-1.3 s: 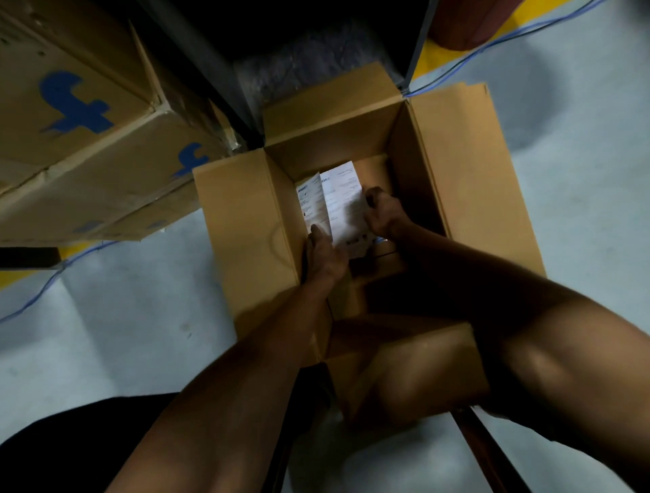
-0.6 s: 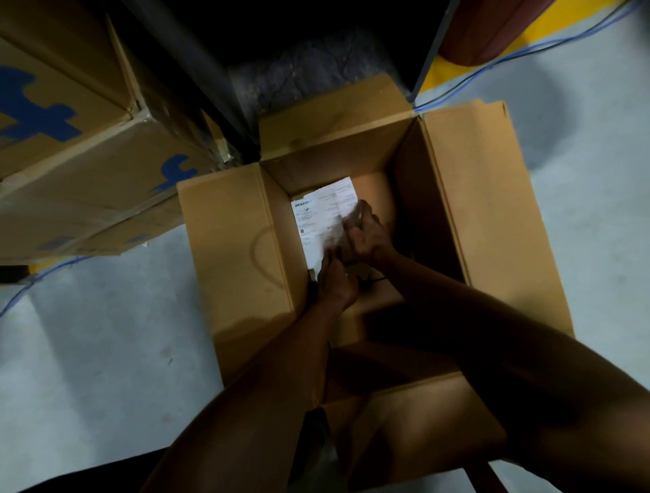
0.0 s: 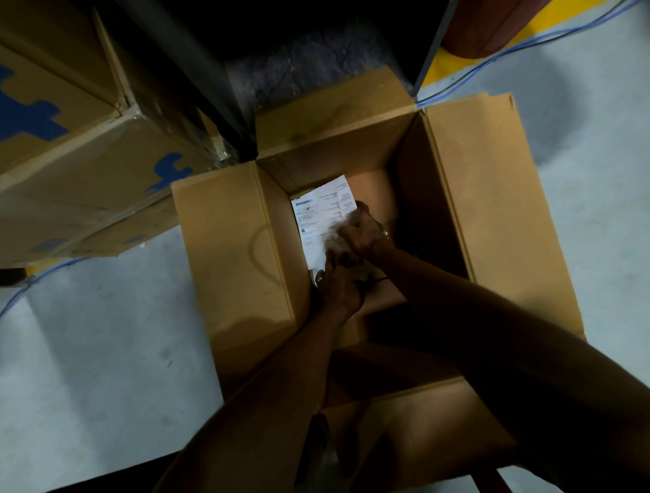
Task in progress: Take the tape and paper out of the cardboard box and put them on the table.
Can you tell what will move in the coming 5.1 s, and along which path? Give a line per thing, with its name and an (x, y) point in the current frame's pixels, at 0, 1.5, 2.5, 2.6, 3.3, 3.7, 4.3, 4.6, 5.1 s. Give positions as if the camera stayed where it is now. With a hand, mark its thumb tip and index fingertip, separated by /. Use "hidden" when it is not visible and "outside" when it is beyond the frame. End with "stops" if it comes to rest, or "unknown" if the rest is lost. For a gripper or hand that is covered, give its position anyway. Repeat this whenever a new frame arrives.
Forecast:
stack of printed paper slips: (329, 222) (360, 218) (437, 186) (433, 190) (421, 222) hidden hidden hidden hidden
left hand: (358, 281)/(348, 257) (347, 268)/(317, 229) unknown
right hand: (338, 228)/(350, 211) (414, 252)/(448, 150) unknown

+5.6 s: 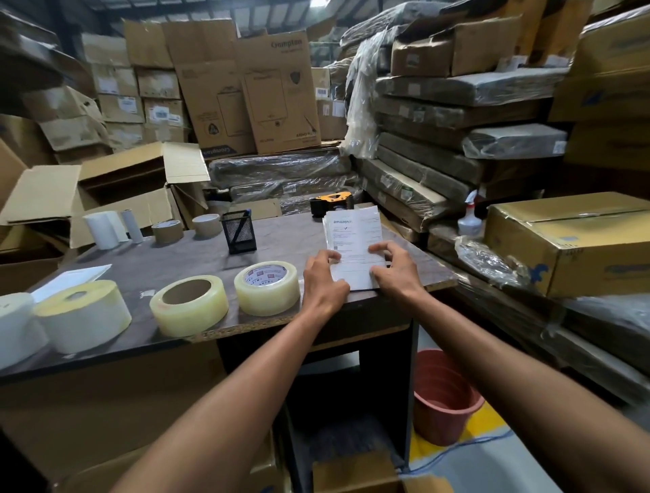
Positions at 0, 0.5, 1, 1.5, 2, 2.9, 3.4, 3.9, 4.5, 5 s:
stack of printed paper slips: (354, 248) (336, 267) (338, 272) stops
left hand: (339, 285)/(338, 260) (332, 289)/(326, 280) (342, 317)/(325, 288) outside outside outside outside outside outside outside
right hand: (377, 271)/(372, 249) (365, 278)/(363, 279) (376, 273)/(370, 277) (396, 478)/(389, 469) outside outside outside outside outside outside/(375, 466)

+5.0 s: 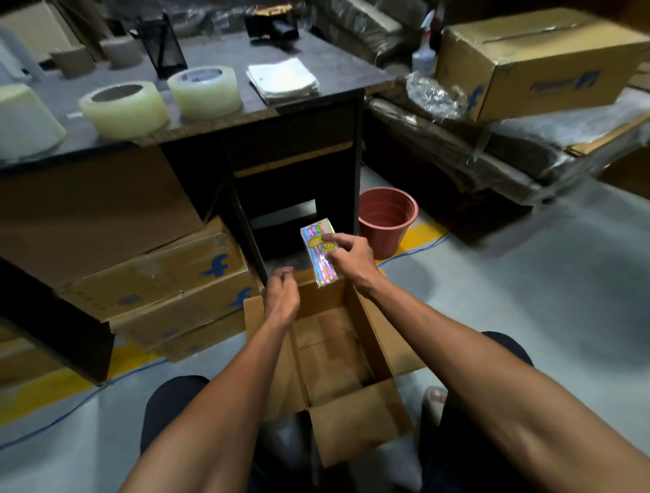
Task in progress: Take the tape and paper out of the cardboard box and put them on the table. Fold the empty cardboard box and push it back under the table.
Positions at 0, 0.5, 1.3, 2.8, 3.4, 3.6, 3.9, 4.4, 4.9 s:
colorful pen packet: (322, 252) (319, 58) (330, 73) hidden hidden hidden hidden hidden hidden
left hand: (285, 269)/(295, 265) (230, 145)/(242, 146) (237, 174)/(242, 174) (268, 351)/(254, 342) (329, 353)/(313, 332) (336, 361)/(325, 337) (334, 410)/(330, 362) (322, 429)/(328, 374) (323, 402)/(313, 371)
right hand: (329, 251)/(321, 233) (327, 50)/(323, 44) (351, 44)/(349, 53) (382, 322)/(402, 320) (381, 330)/(388, 304) (357, 336)/(360, 316) (356, 377)/(349, 351) (368, 372)/(364, 348) (384, 346)/(366, 350)

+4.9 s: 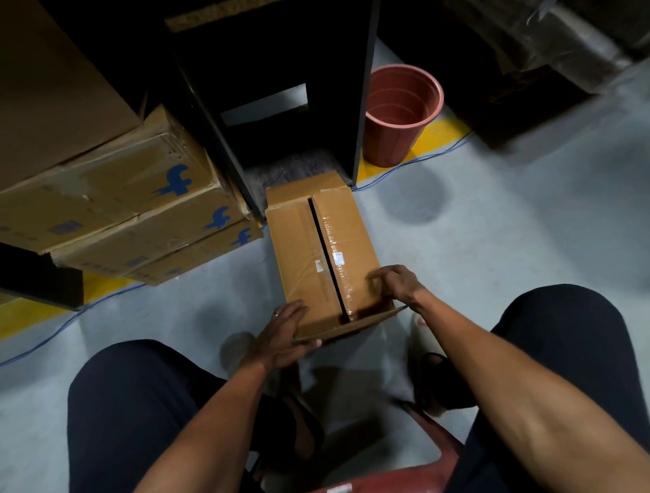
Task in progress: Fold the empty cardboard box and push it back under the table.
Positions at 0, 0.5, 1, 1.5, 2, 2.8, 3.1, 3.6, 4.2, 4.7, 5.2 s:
small brown cardboard box: (325, 262) (323, 257) (323, 254) (322, 253) (319, 254) (328, 256) (318, 205) (297, 182) (297, 168) (295, 156) (294, 148)
left hand: (320, 342)/(307, 305) (318, 324)/(303, 307) (320, 311)/(301, 271) (317, 308)/(301, 253) (316, 308)/(284, 251) (321, 300)/(286, 267) (314, 250)/(273, 220) (299, 236)/(293, 205) (286, 204)/(277, 177) (271, 185)/(270, 157) (275, 192)/(272, 179)
right hand: (391, 278)/(370, 281) (355, 305)/(359, 279) (350, 287)/(367, 251) (310, 195)/(336, 184) (335, 165)/(339, 174) (340, 216)/(361, 208) (330, 156)/(351, 143) (324, 248)/(318, 188) (327, 196)/(318, 166) (321, 175)/(308, 143) (311, 177)/(307, 160)

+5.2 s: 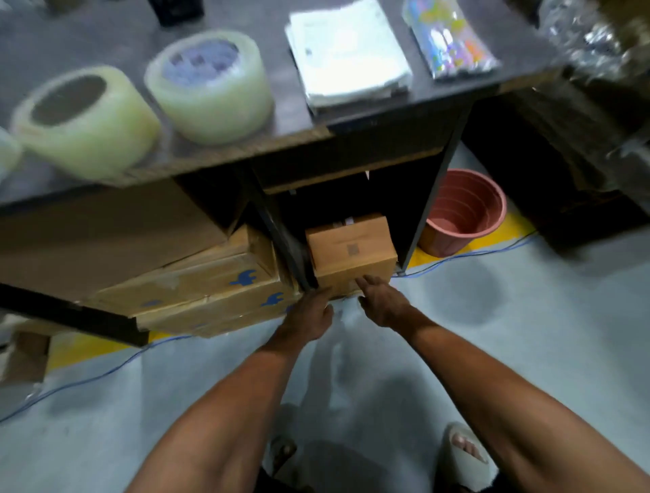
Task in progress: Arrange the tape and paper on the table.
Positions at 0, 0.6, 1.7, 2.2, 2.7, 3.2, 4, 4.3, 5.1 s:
thin roll with cardboard core: hidden outside outside outside outside outside outside (6, 9) (14, 18)
left hand: (328, 307)/(327, 290) (108, 270)/(146, 264) outside outside outside outside outside outside outside
right hand: (363, 298)/(361, 276) (179, 278)/(194, 266) outside outside outside outside outside outside outside

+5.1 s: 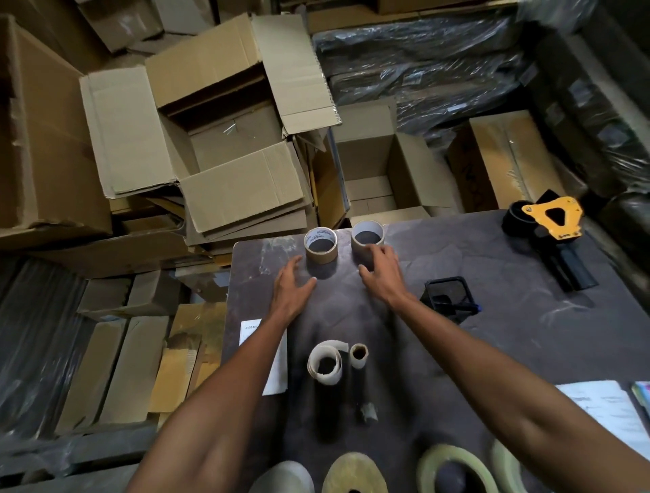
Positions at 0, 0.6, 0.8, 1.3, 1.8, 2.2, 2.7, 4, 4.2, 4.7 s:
brown tape roll with printed core: (321, 245) (324, 241) (327, 254) (324, 317) (329, 336) stops
pale brown tape roll: (368, 240) (364, 236) (364, 249) (377, 325) (382, 343) stops
large white label roll: (283, 480) (283, 480) (283, 480) (283, 480) (283, 480) (283, 480) (283, 480) (261, 441) (247, 395) (241, 280)
large yellow label roll: (354, 476) (354, 476) (354, 476) (354, 476) (354, 476) (354, 476) (354, 476) (335, 470) (319, 415) (312, 261)
left hand: (317, 278)/(300, 255) (336, 257)/(315, 226) (337, 273)/(323, 245) (324, 342)/(322, 298) (319, 367)/(316, 316) (284, 384)/(288, 366) (288, 466)/(282, 455) outside/(227, 453) (263, 451)/(215, 400) (253, 306)/(217, 273)
right hand: (361, 266)/(365, 250) (355, 245)/(360, 219) (355, 262)/(357, 235) (377, 339)/(363, 306) (389, 368)/(369, 318) (393, 386)/(400, 337) outside/(347, 467) outside/(340, 475) outside/(320, 417) (291, 295)/(317, 241)

